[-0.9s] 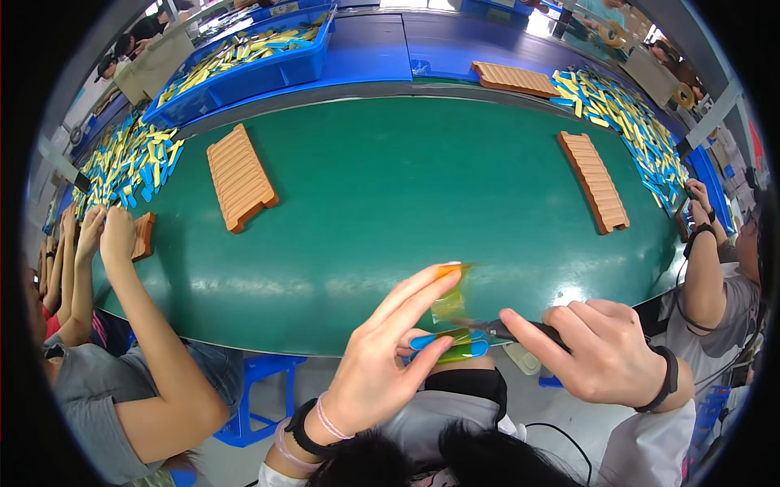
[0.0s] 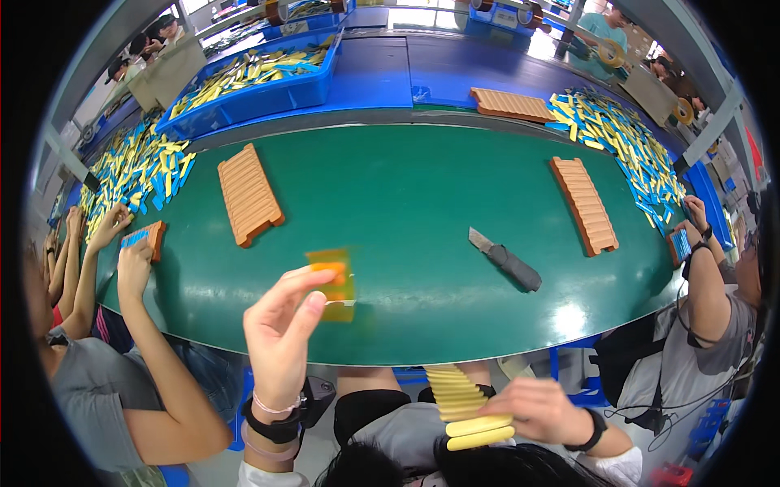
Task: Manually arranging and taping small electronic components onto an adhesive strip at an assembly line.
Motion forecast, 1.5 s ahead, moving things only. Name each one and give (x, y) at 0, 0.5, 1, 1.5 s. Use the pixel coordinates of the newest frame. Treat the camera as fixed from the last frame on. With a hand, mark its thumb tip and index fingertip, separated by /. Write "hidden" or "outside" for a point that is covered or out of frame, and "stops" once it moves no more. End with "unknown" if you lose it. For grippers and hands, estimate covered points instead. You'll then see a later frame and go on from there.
piece of amber tape: (331, 285) (285, 340) (322, 343) (407, 154)
left hand: (322, 296)/(330, 273) (263, 339)/(260, 302) (305, 328)/(315, 322) (394, 153)/(393, 139)
right hand: (504, 413)/(486, 408) (448, 351)/(446, 336) (444, 377)/(438, 359) (557, 303)/(596, 255)

